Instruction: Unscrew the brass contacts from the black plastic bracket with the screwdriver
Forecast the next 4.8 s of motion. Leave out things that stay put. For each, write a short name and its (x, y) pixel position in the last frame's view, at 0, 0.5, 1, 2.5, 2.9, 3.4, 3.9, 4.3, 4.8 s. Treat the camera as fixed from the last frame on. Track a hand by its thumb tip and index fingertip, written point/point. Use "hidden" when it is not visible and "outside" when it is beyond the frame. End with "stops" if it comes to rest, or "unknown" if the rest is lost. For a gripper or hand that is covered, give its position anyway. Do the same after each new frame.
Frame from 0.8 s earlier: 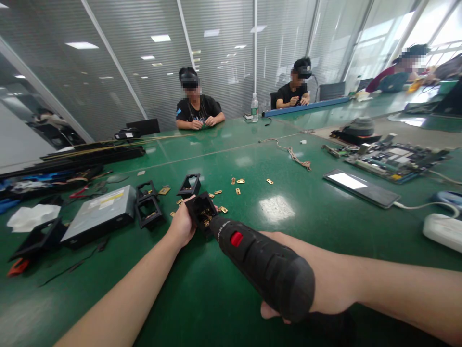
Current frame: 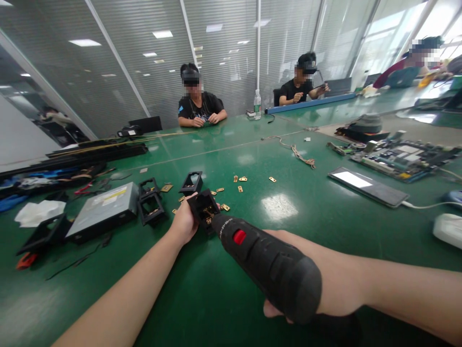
black cordless screwdriver: (265, 263) (268, 264) (268, 264) (266, 250) (272, 254) (274, 250) (269, 238) (262, 250) (269, 248)
left hand: (198, 193)/(213, 198) (198, 194)/(212, 198) (199, 193)/(213, 197) (198, 194)/(212, 199) (197, 194)/(212, 199) (202, 194)/(209, 193) (197, 191)/(205, 192) (200, 192)/(208, 193) (202, 192)/(212, 198)
right hand: (290, 338)/(242, 261) outside/(250, 274) outside/(248, 274) (270, 339)/(239, 280) (258, 326)/(246, 295) (257, 296)/(236, 261) (256, 290)/(260, 280) (264, 326)/(237, 260) (266, 346)/(257, 294)

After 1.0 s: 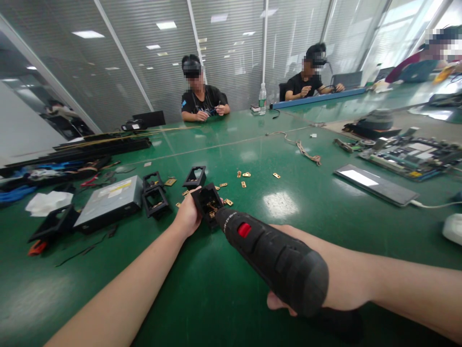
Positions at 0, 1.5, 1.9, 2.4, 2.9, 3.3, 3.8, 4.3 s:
black cordless screwdriver: (271, 257) (269, 245) (275, 248) (277, 244) (272, 232) (265, 244) (272, 242) (275, 246)
left hand: (201, 187)/(215, 192) (201, 188)/(214, 193) (200, 188)/(215, 193) (204, 188)/(212, 188) (200, 186)/(207, 187) (203, 186)/(211, 188) (204, 186)/(215, 192) (204, 186)/(214, 191)
right hand: (293, 342)/(251, 266) (271, 330)/(241, 272) (260, 317)/(248, 287) (260, 288)/(239, 254) (258, 283)/(263, 274) (266, 317)/(239, 253) (268, 336)/(260, 286) (261, 324)/(276, 302)

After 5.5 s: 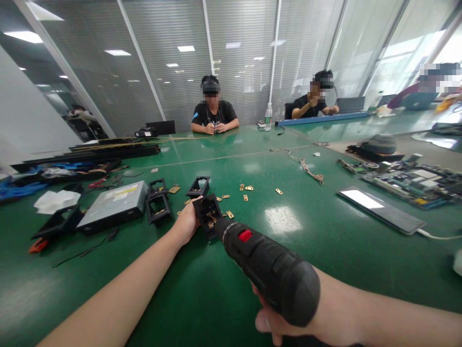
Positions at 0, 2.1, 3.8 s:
right hand: outside/(237, 308) (262, 339)/(247, 286) outside/(243, 278)

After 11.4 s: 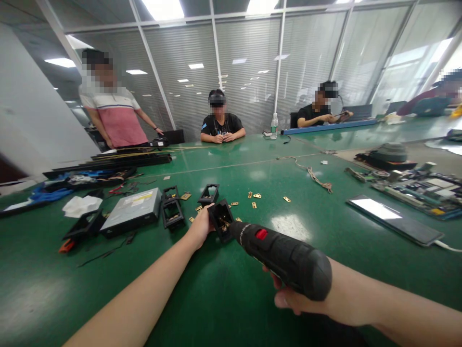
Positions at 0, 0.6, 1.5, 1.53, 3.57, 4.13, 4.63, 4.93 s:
left hand: (215, 203)/(220, 208) (215, 204)/(220, 208) (215, 204)/(221, 209) (215, 204)/(221, 209) (214, 220)/(224, 212) (219, 220)/(224, 210) (205, 196)/(224, 208) (212, 201)/(224, 208)
right hand: (277, 308)/(280, 291) (277, 299)/(281, 285) (275, 299)/(273, 269) (275, 298)/(272, 267) unknown

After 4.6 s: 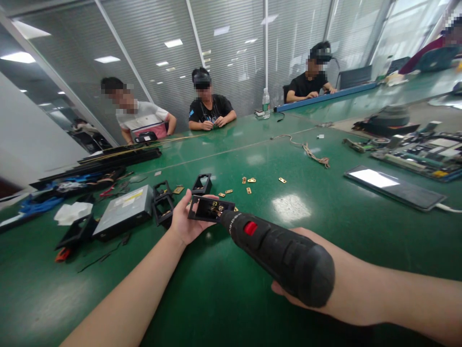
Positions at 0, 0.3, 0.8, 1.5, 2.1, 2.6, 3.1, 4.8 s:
black cordless screwdriver: (276, 253) (276, 248) (276, 248) (278, 246) (286, 242) (286, 241) (285, 241) hidden
left hand: (193, 189)/(216, 198) (202, 193)/(216, 198) (204, 203)/(216, 200) (211, 203)/(221, 198) stops
right hand: (275, 283)/(267, 258) (271, 288)/(266, 274) (271, 284)/(269, 277) (272, 281)/(274, 273) (275, 279)/(267, 261) (273, 277)/(267, 256) (275, 277)/(272, 259) unknown

